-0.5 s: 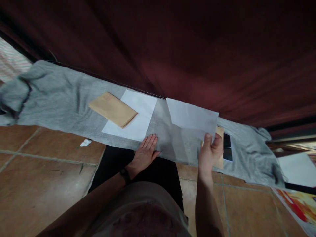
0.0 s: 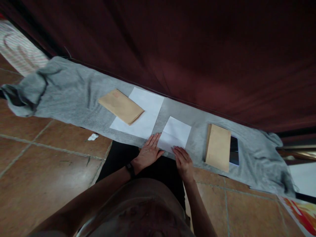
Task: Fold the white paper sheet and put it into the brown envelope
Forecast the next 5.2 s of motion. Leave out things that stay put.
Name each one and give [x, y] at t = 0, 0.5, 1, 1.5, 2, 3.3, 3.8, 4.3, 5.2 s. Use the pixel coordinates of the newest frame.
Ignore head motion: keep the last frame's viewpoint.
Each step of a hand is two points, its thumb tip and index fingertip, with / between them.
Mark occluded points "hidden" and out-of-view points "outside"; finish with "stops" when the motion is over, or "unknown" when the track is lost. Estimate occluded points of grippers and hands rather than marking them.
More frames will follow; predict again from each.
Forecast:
left hand: [163, 152]/[162, 140] [161, 154]/[161, 143] [163, 147]/[167, 139] [181, 143]/[185, 135] [178, 132]/[179, 122] [169, 133]/[168, 122] [172, 158]/[177, 147] [168, 154]/[174, 145] [157, 150]/[165, 144]
right hand: [177, 157]/[172, 149] [178, 158]/[174, 149] [178, 159]/[172, 150] [177, 160]/[171, 151] [176, 160]/[173, 149] [183, 135]/[189, 128] [184, 136]/[188, 128] [172, 153]/[176, 142] [181, 160]/[178, 148]

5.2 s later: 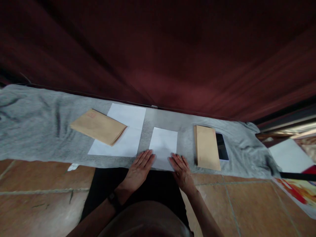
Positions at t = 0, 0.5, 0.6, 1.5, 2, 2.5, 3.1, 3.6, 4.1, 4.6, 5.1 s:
left hand: [147, 166]/[156, 157] [169, 162]/[171, 152] [172, 159]/[175, 151] [158, 169]/[161, 156] [157, 166]/[163, 157] [158, 166]/[163, 157] [157, 166]/[162, 157] [157, 166]/[161, 156] [153, 167]/[158, 156] [156, 169]/[158, 158] [163, 164]/[161, 148]
right hand: [175, 170]/[169, 158] [173, 169]/[167, 158] [174, 169]/[167, 159] [172, 169]/[165, 159] [168, 165]/[164, 154] [155, 143]/[152, 135] [171, 140]/[174, 130] [158, 160]/[160, 147] [168, 172]/[166, 158] [171, 170]/[166, 159] [171, 170]/[166, 159]

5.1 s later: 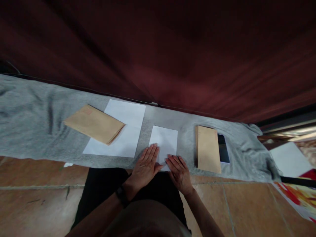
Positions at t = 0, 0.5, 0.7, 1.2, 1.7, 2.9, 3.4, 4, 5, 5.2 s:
folded white paper sheet: [163, 147] [163, 148] [163, 148] [163, 149] [163, 149] [162, 147] [163, 143] [163, 142] stops
left hand: [162, 165]/[160, 149] [152, 168]/[157, 156] [150, 167]/[157, 158] [147, 165]/[156, 160] [146, 164]/[154, 161] [149, 160]/[153, 159] [151, 150]/[150, 152] [150, 146]/[148, 151] [152, 138]/[149, 141] [153, 138]/[149, 141]
right hand: [169, 171]/[166, 160] [170, 171]/[166, 159] [170, 171]/[167, 160] [173, 171]/[168, 163] [173, 171]/[169, 163] [175, 163]/[171, 159] [176, 151]/[173, 152] [174, 147]/[175, 152] [175, 140]/[177, 134] [167, 144]/[168, 135]

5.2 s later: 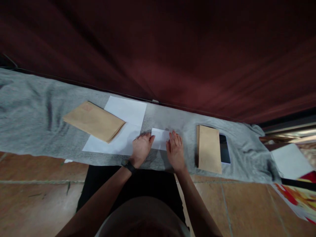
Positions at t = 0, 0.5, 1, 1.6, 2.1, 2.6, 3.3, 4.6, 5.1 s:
left hand: [154, 137]/[150, 140] [169, 146]/[170, 135] [163, 143]/[161, 132] [160, 144]/[162, 133] [156, 144]/[154, 132] [168, 146]/[166, 135] [157, 146]/[160, 133] [165, 147]/[164, 135] [159, 146]/[157, 134]
right hand: [168, 143]/[170, 134] [168, 146]/[168, 135] [171, 143]/[174, 134] [156, 142]/[159, 132] [168, 143]/[173, 134] [171, 144]/[174, 135] [156, 145]/[160, 133] [171, 144]/[174, 134] [174, 144]/[178, 135]

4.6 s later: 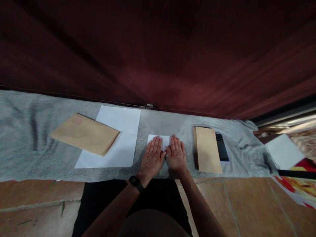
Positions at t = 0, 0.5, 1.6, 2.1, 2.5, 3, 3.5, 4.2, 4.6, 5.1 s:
folded white paper sheet: [162, 145] [163, 146] [162, 145] [170, 141] [164, 147] [161, 150] stops
left hand: [163, 153]/[161, 140] [156, 153]/[154, 140] [151, 148]/[149, 141] [153, 144]/[154, 142] [151, 150]/[147, 136] [147, 149]/[145, 135] [148, 150]/[148, 137] [159, 155]/[155, 143] [156, 157]/[151, 144] [154, 157]/[151, 144]
right hand: [168, 148]/[171, 138] [172, 148]/[175, 138] [161, 157]/[163, 146] [173, 147]/[168, 141] [173, 152]/[172, 149] [174, 156]/[174, 154] [161, 155]/[163, 144] [166, 154]/[170, 143] [172, 154]/[176, 144] [159, 160]/[163, 148]

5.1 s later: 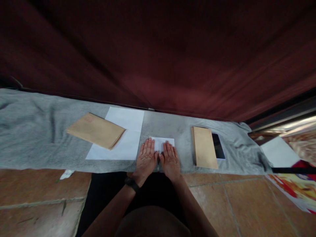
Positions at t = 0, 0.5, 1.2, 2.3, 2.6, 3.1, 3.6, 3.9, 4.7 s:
left hand: [155, 153]/[153, 142] [160, 162]/[161, 150] [162, 157]/[161, 144] [159, 150]/[155, 139] [158, 151]/[154, 139] [161, 151]/[156, 139] [157, 150]/[155, 139] [155, 152]/[152, 140] [161, 166]/[159, 152]
right hand: [160, 155]/[163, 144] [165, 155]/[168, 144] [168, 156]/[172, 146] [163, 149]/[170, 139] [165, 150]/[172, 140] [169, 150]/[175, 140] [162, 151]/[167, 141] [162, 151]/[171, 141] [163, 151]/[171, 141]

